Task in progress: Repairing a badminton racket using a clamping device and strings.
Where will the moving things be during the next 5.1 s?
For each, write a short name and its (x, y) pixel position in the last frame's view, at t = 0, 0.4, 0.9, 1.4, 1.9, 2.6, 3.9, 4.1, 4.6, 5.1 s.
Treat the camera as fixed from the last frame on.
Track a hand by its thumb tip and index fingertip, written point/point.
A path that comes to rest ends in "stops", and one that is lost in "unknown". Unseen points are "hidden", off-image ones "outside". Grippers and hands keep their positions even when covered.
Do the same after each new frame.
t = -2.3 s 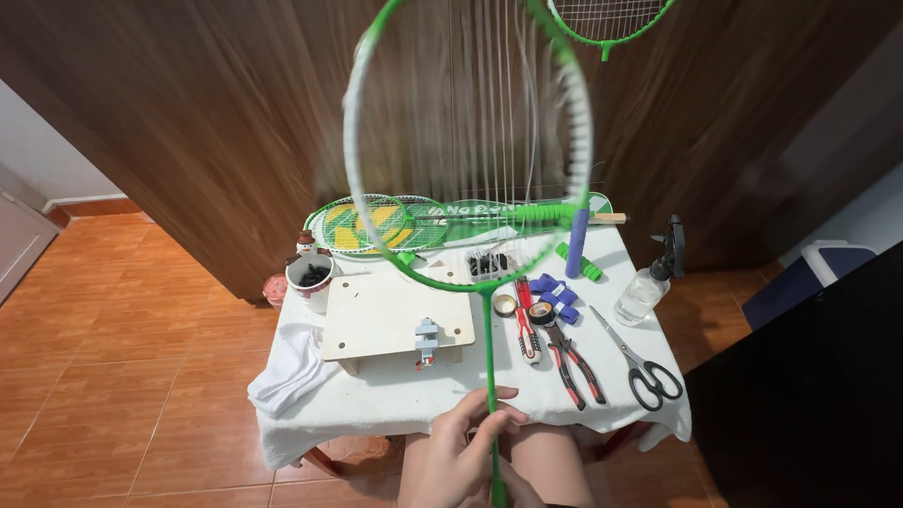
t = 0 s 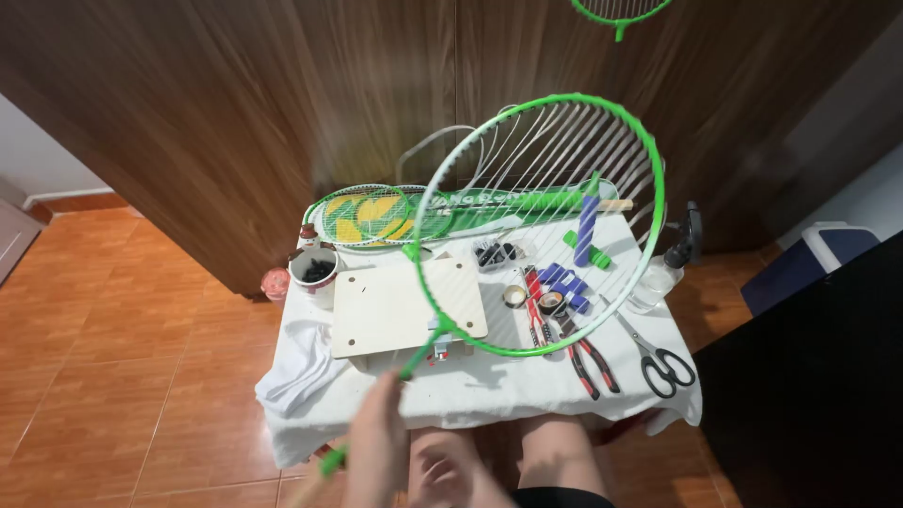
green and white badminton racket with bare wooden handle: (446, 326) (401, 345) (456, 372) (458, 389) (426, 360) (449, 336) (467, 329) (466, 330) (469, 330) (463, 327)
left hand: (397, 392)/(402, 375) (328, 377)/(339, 363) (366, 384)/(384, 374) (367, 411)/(387, 384) (344, 374)/(363, 362) (368, 353)/(388, 338) (395, 343)/(409, 332) (394, 344)/(408, 335) (398, 344)/(412, 334) (390, 343)/(405, 332)
right hand: (455, 469)/(448, 461) (583, 331)/(562, 321) (695, 316)/(641, 305) (574, 280)/(549, 302) (577, 289)/(549, 308) (595, 303)/(577, 305) (477, 419)/(469, 400) (452, 400)/(456, 364) (436, 390)/(430, 356) (440, 392)/(457, 340)

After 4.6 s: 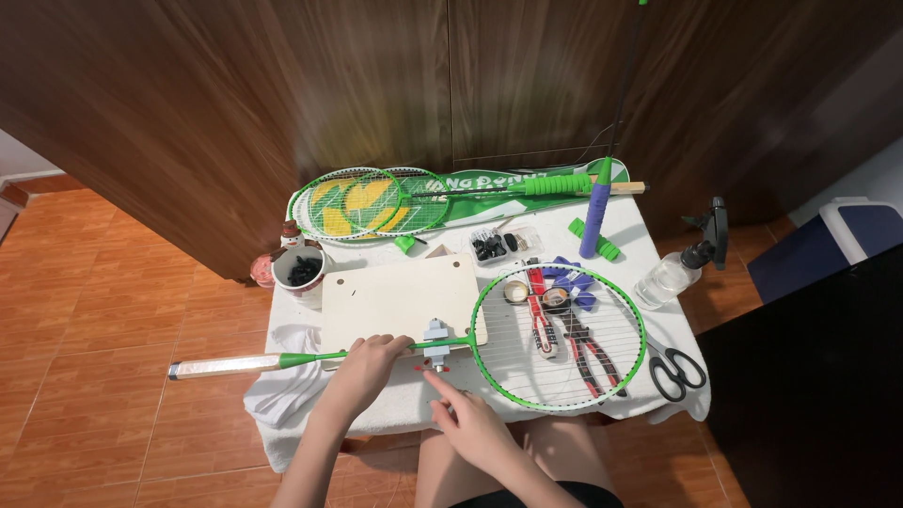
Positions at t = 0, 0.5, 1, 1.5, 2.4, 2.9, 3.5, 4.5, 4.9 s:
right hand: (434, 408)/(428, 368) (439, 410)/(456, 351) (439, 414)/(453, 364) (430, 415)/(446, 354) (433, 416)/(447, 365) (428, 415)/(443, 355) (436, 414)/(462, 359) stops

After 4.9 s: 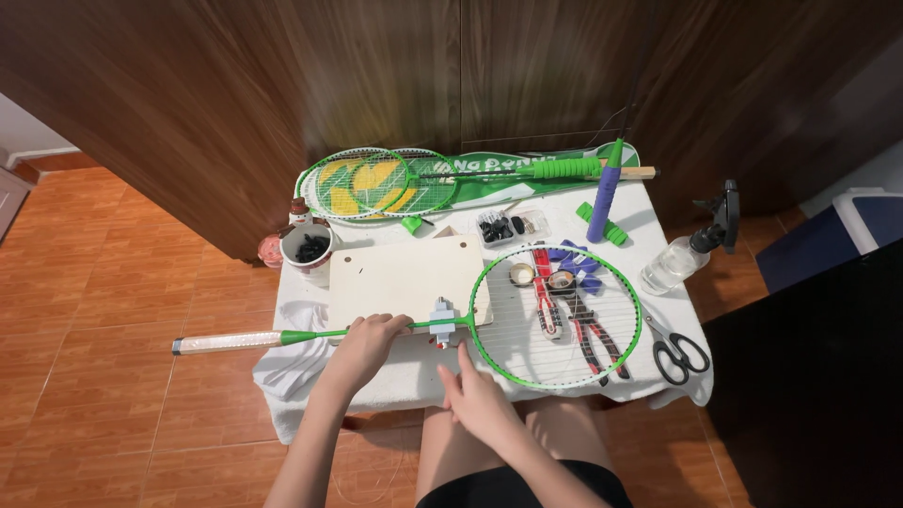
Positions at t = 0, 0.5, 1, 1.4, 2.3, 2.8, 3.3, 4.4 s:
left hand: (393, 334)/(407, 325) (396, 334)/(408, 326) (408, 334)/(410, 319) (411, 331)/(411, 331) (419, 325)/(420, 313) (474, 278)/(469, 261) (470, 271)/(469, 264) (526, 344)/(519, 341)
right hand: (439, 372)/(465, 341) (436, 345)/(456, 365) (439, 345)/(453, 364) (439, 343)/(442, 381) (460, 389)/(440, 405) (609, 427)/(588, 415) (568, 381)/(572, 358) (571, 387)/(578, 367)

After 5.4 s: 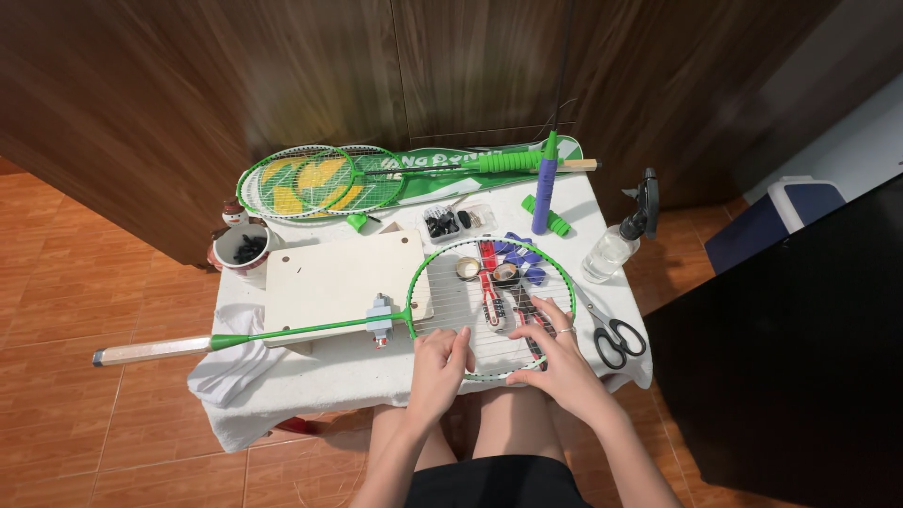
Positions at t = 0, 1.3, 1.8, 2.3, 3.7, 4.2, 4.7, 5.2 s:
left hand: (467, 332)/(466, 370) (463, 329)/(467, 359) (466, 335)/(472, 361) (471, 341)/(470, 338) (472, 333)/(477, 335) (454, 310)/(469, 346) (457, 315)/(475, 346) (464, 323)/(471, 335)
right hand: (507, 383)/(514, 340) (533, 330)/(511, 329) (511, 328)/(506, 338) (500, 325)/(504, 340) (521, 312)/(517, 332) (562, 290)/(541, 296) (521, 309)/(514, 326) (511, 305)/(507, 329)

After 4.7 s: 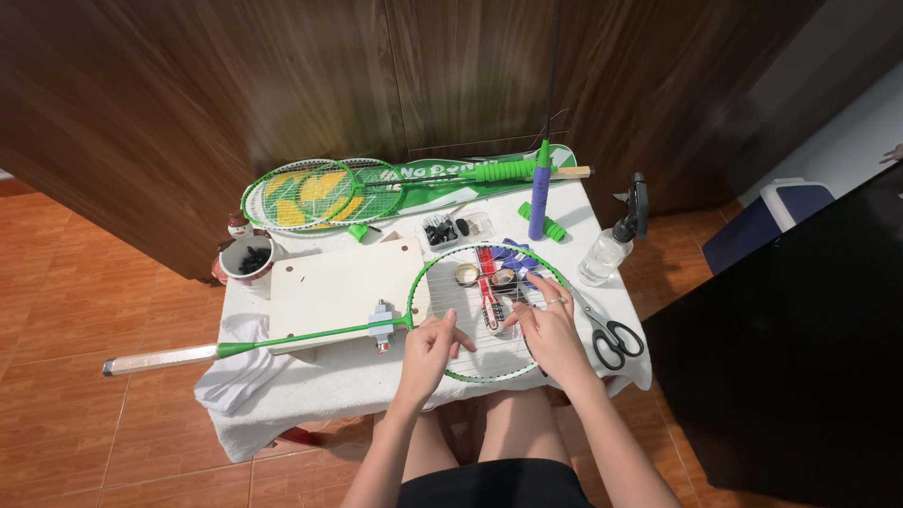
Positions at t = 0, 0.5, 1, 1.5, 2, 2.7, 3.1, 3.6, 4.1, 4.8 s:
left hand: (453, 314)/(470, 344) (459, 321)/(466, 333) (429, 311)/(451, 341) (432, 310)/(459, 335) (452, 307)/(459, 336) (423, 304)/(444, 344) (409, 299)/(438, 320) (429, 299)/(457, 315) (429, 296)/(446, 336) (414, 296)/(453, 323)
right hand: (515, 307)/(509, 324) (505, 303)/(502, 327) (547, 291)/(528, 300) (503, 314)/(499, 323) (524, 295)/(515, 312) (530, 298)/(518, 314) (503, 309)/(499, 318) (483, 308)/(482, 317) (529, 288)/(519, 294) (494, 307)/(496, 311)

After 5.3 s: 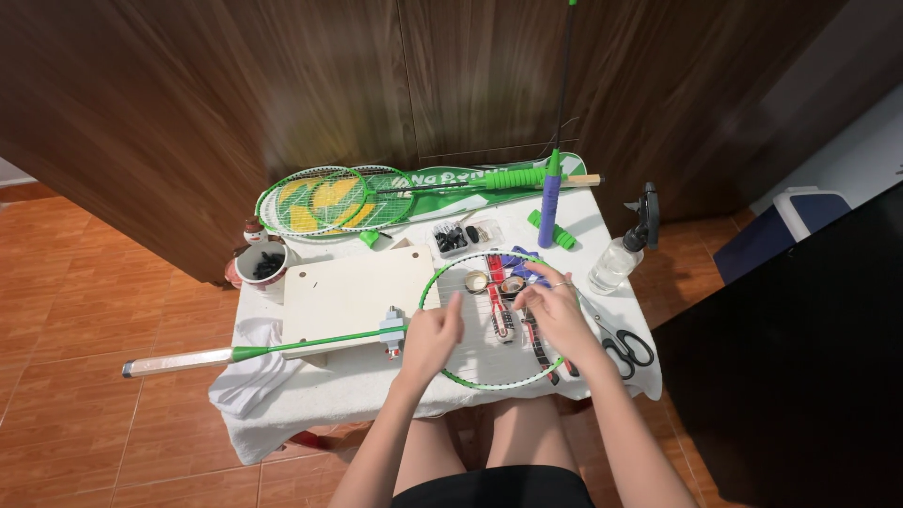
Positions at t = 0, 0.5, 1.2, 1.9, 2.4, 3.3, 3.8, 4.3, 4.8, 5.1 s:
left hand: (457, 297)/(458, 334) (439, 299)/(436, 340) (448, 304)/(461, 324) (446, 287)/(439, 325) (438, 285)/(438, 325) (453, 280)/(445, 318) (437, 278)/(429, 316) (426, 280)/(441, 285) (433, 291)/(438, 271) (443, 308)/(435, 307)
right hand: (527, 290)/(522, 309) (549, 285)/(538, 288) (507, 297)/(509, 308) (548, 274)/(532, 277) (526, 290)/(518, 300) (541, 271)/(525, 281) (532, 273)/(518, 292) (477, 287)/(476, 303) (456, 286)/(462, 293) (461, 295)/(463, 298)

